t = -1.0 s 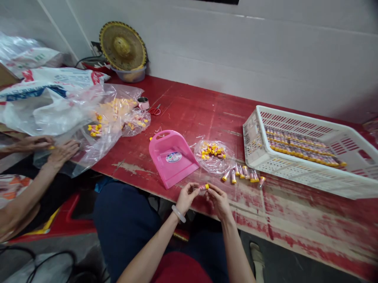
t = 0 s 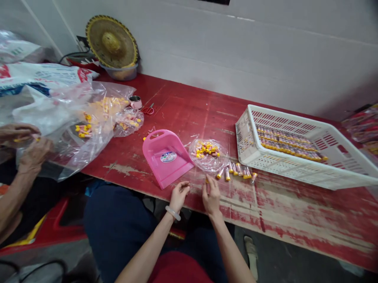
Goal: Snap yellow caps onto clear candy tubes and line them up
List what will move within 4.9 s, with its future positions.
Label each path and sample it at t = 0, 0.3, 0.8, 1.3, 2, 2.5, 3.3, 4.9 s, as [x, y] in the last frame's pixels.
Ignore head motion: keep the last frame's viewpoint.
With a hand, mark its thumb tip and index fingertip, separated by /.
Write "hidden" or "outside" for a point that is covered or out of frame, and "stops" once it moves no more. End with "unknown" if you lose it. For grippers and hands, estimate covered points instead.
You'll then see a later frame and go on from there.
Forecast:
pink candy tube with yellow cap: hidden hidden hidden hidden [199, 180] [197, 180] hidden [195, 187]
left hand: [190, 187]/[189, 183] [185, 183]/[185, 180] [172, 166]/[166, 158] [172, 176]/[170, 168] [187, 176]/[182, 173] [192, 177]/[188, 171] [202, 178]/[204, 173] [199, 184]/[193, 183]
right hand: [206, 185]/[206, 175] [203, 187]/[204, 176] [231, 165]/[236, 159] [204, 156]/[204, 157] [201, 182]/[203, 180] [199, 183]/[199, 179] [198, 187]/[198, 179] [195, 186]/[196, 179]

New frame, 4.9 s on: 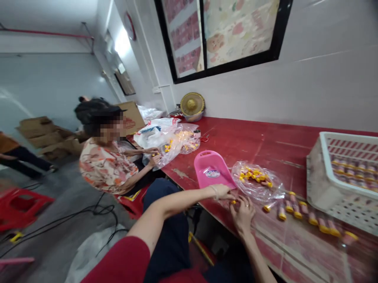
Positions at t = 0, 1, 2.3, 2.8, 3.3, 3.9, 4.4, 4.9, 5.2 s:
pink candy tube with yellow cap: [232, 202] [249, 194] [246, 189] hidden hidden hidden [254, 196] hidden hidden
left hand: [236, 199]/[230, 197] [246, 192]/[245, 199] [247, 193]/[246, 193] [241, 201]/[242, 197] [241, 201]/[247, 195] [216, 168]/[218, 167] [238, 182]/[236, 182] [233, 186]/[235, 185] [232, 186]/[234, 184]
right hand: [233, 201]/[236, 197] [253, 195]/[253, 195] [248, 188]/[248, 190] [252, 197]/[256, 194] [241, 193]/[243, 192] [255, 202]/[259, 201] [256, 197]/[266, 198] [275, 199]/[286, 197] [296, 193]/[310, 190]

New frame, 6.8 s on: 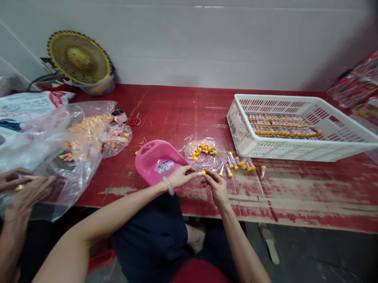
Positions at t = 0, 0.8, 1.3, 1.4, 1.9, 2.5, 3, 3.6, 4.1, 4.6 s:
pink candy tube with yellow cap: [201, 173] [203, 177] [204, 176] [204, 176] [205, 175] [205, 175] [205, 176] stops
clear plastic tube: [197, 174] [199, 178] [200, 177] [200, 177] [200, 175] [201, 176] [200, 177] [200, 183] [197, 177] [200, 179]
left hand: [202, 174]/[198, 175] [202, 183]/[199, 177] [202, 171]/[200, 178] [203, 172]/[200, 179] [203, 172]/[198, 179] [204, 176]/[199, 179] [204, 181]/[198, 175] [205, 175]/[202, 187] [204, 182]/[199, 176] [203, 176]/[198, 179]
right hand: [206, 175]/[205, 171] [209, 177]/[206, 175] [210, 177]/[208, 174] [209, 177]/[208, 175] [210, 176]/[208, 176] [211, 177]/[209, 175] [210, 176]/[208, 176] [212, 177]/[209, 175] [211, 177]/[209, 176] [208, 179]/[206, 179]

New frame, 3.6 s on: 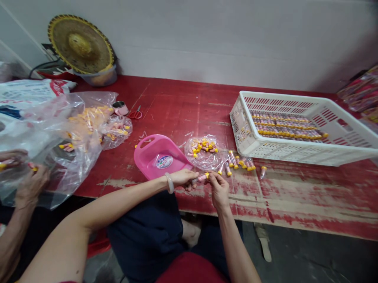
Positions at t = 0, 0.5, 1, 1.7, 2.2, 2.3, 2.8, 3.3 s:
clear plastic tube: [198, 180] [196, 175] [198, 176] [198, 172] [202, 172] [203, 172] [206, 172] hidden
left hand: [203, 173]/[200, 184] [202, 180]/[198, 173] [202, 173]/[196, 176] [203, 177]/[200, 171] [200, 179]/[200, 177] [200, 178]/[199, 176] [209, 167]/[200, 175] [187, 160]/[186, 161]
right hand: [211, 175]/[208, 173] [209, 175]/[207, 173] [207, 176]/[204, 177] [206, 176]/[204, 174] [215, 174]/[219, 170] [218, 175]/[221, 172] [213, 175]/[211, 173] [208, 176]/[210, 174]

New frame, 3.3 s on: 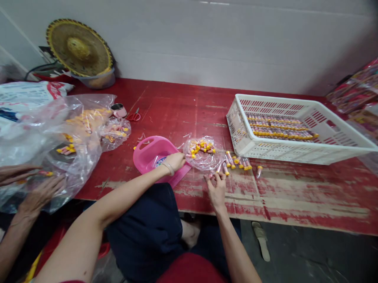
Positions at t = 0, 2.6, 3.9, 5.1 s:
pink plastic dustpan: [158, 158] [95, 118] stops
pink candy tube with yellow cap: hidden hidden [200, 186] [216, 198]
left hand: [186, 161]/[185, 162] [150, 146]/[147, 141] [183, 177]/[187, 183] [214, 198]/[210, 199]
right hand: [207, 176]/[209, 174] [216, 169]/[217, 162] [204, 189]/[204, 190] [229, 171]/[212, 172]

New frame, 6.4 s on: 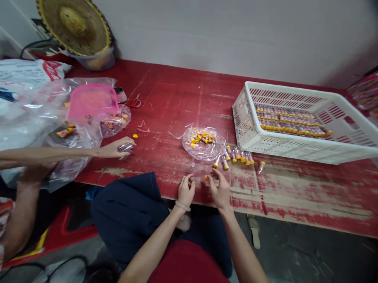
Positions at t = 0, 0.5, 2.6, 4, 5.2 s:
pink plastic dustpan: [93, 103] [93, 103] [79, 98] [83, 107] [83, 107]
left hand: [194, 182]/[195, 174] [169, 164]/[154, 157] [77, 119]/[78, 117] [180, 179]/[171, 168] [180, 180]/[174, 169]
right hand: [209, 177]/[210, 169] [204, 179]/[206, 170] [203, 183]/[207, 174] [203, 176]/[206, 174] [205, 177]/[209, 173]

